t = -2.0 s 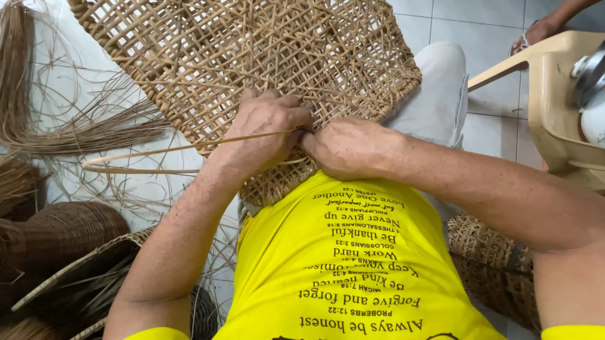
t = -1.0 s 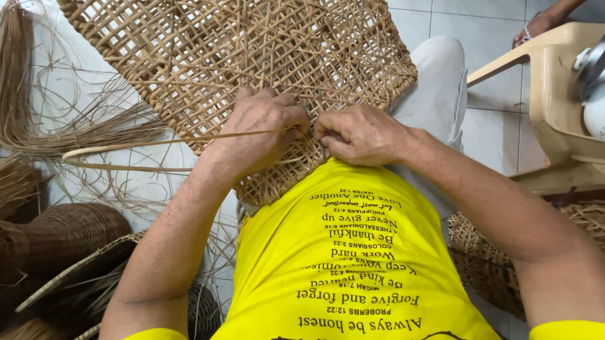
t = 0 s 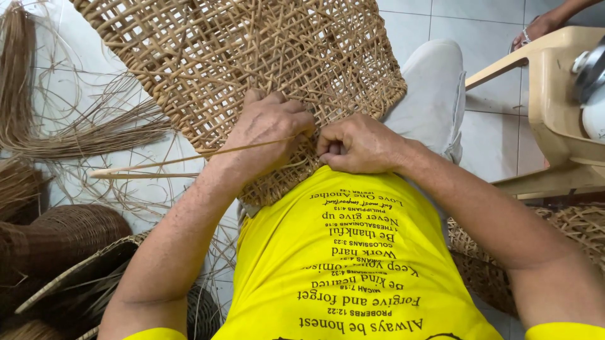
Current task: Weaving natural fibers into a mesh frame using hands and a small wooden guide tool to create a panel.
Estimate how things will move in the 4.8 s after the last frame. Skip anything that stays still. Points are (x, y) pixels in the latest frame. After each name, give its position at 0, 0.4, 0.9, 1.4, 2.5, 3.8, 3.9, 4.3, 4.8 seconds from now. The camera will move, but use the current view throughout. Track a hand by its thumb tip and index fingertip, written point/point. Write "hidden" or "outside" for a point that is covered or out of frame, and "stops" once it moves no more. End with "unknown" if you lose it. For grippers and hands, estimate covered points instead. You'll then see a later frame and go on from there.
square woven wicker panel: (251, 59) (258, 55) (276, 55) (302, 64) (293, 68) stops
long thin weaving strand: (184, 159) (171, 178) (188, 236) (194, 161) (179, 223) (197, 244) (196, 233) (169, 153) (175, 121)
left hand: (305, 135)/(303, 135) (293, 140)/(284, 135) (282, 144)/(284, 147) (313, 137)/(310, 131) (305, 143)/(302, 143) (302, 155)/(297, 154) (303, 153)/(299, 153) (307, 145)/(305, 145) (312, 141)/(309, 142)
right hand: (324, 159)/(323, 158) (328, 143)/(322, 141) (328, 143)/(319, 150) (334, 136)/(316, 141) (334, 161)/(327, 158) stops

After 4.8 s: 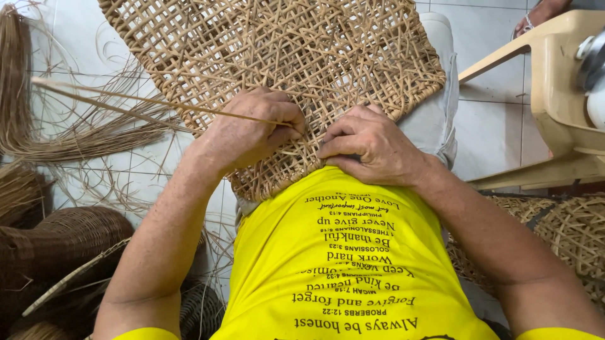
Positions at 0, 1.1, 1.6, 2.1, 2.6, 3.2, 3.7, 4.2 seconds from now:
long thin weaving strand: (151, 101) (155, 86) (158, 86) (165, 104) (161, 93) (160, 102) (164, 104) (163, 109)

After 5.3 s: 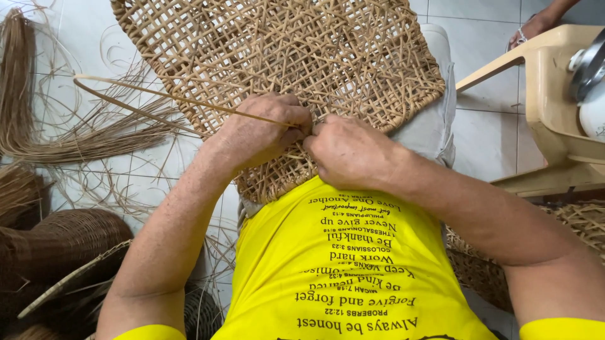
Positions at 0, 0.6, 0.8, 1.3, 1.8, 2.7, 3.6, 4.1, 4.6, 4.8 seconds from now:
square woven wicker panel: (276, 59) (275, 62) (275, 59) (274, 59) (279, 59) (283, 50) (282, 49) (285, 56) (286, 51) (285, 47)
long thin weaving strand: (170, 96) (172, 102) (172, 102) (153, 85) (155, 84) hidden (273, 146) (288, 134) (310, 149) (309, 152)
left hand: (299, 135)/(303, 136) (302, 138)/(305, 135) (302, 137)/(304, 136) (304, 141)/(300, 141) (310, 143)/(304, 140) (311, 196)/(320, 146) (316, 162)/(319, 141) (319, 158)/(317, 152) (314, 156)/(313, 148) (309, 155)/(311, 143)
right hand: (319, 161)/(324, 167) (310, 156)/(325, 164) (312, 155)/(325, 161) (332, 149)/(332, 154) (314, 154)/(319, 155) (349, 163)/(349, 168) (328, 163)/(342, 169) (337, 163)/(355, 172) (557, 199)/(548, 204) (477, 170)/(472, 159)

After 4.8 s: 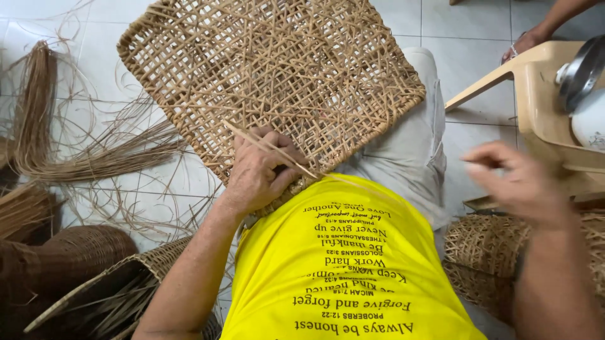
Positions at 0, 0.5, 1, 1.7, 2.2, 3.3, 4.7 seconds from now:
long thin weaving strand: (302, 168) (327, 182) (303, 172) (389, 187) (432, 210) (319, 178) (295, 168)
left hand: (303, 170)/(304, 159) (302, 173)/(301, 167) (301, 173)/(301, 167) (303, 172)/(301, 163) (303, 173)/(302, 165) (300, 173)/(297, 166) (298, 175)/(294, 168)
right hand: (469, 171)/(464, 161) (339, 175)/(320, 184) (319, 177)/(319, 194) (429, 193)/(444, 214) (401, 160)/(383, 146) (347, 191)/(348, 199) (321, 189)/(310, 200)

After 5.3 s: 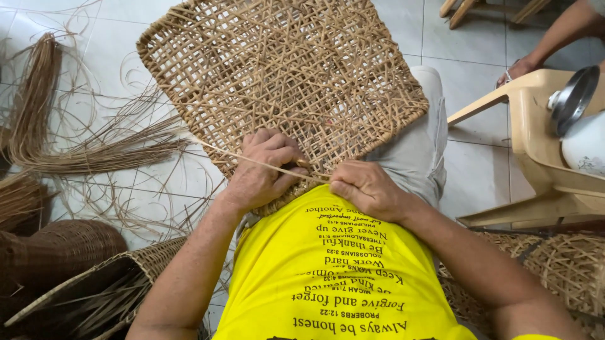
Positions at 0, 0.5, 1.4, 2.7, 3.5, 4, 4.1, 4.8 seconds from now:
square woven wicker panel: (281, 81) (287, 81) (287, 81) (274, 83) (276, 85) (268, 84) (268, 84) (273, 84)
long thin weaving strand: (274, 168) (294, 167) (318, 167) (416, 207) (401, 265) (406, 270) (406, 269) (477, 200)
left hand: (308, 173)/(303, 166) (309, 174)/(304, 166) (305, 183)/(297, 165) (305, 175)/(304, 166) (280, 159)/(285, 154) (250, 135)/(249, 122) (267, 144)/(265, 132) (287, 161)/(289, 155)
right hand: (334, 183)/(332, 193) (356, 197)/(355, 206) (386, 195)/(389, 208) (349, 180)/(334, 181) (358, 180)/(346, 179) (363, 180)/(349, 178) (362, 180)/(349, 178) (375, 183)/(367, 183)

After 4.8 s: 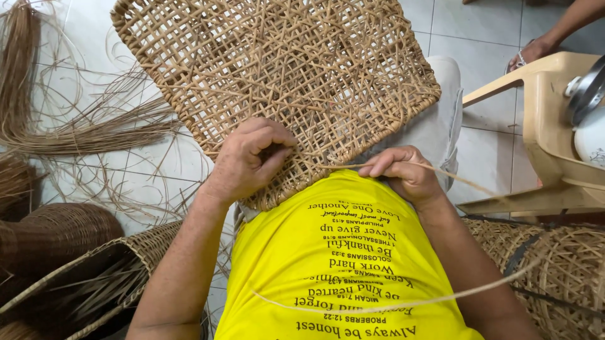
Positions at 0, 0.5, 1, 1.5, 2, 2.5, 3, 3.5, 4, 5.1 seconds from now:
square woven wicker panel: (275, 64) (275, 64) (275, 64) (273, 61) (283, 62) (287, 63) stops
long thin weaving strand: (492, 194) (493, 169) (492, 167) (486, 202) (503, 184) (511, 193) (520, 182) (504, 196) (504, 190) (491, 196)
left hand: (290, 150)/(292, 145) (271, 138)/(274, 130) (271, 135)/(275, 128) (312, 162)/(314, 157) (326, 164)/(321, 166) (327, 170)/(317, 164) (329, 171)/(319, 162) (317, 165)/(317, 158) (316, 164)/(312, 162) (329, 159)/(318, 158)
right hand: (381, 174)/(373, 174) (385, 172)/(377, 173) (384, 172)/(378, 172) (366, 179)/(359, 169) (357, 174)/(352, 169) (353, 172)/(358, 173) (344, 169)/(366, 175) (345, 164)/(371, 177) (345, 166)/(372, 175) (355, 159)/(383, 165)

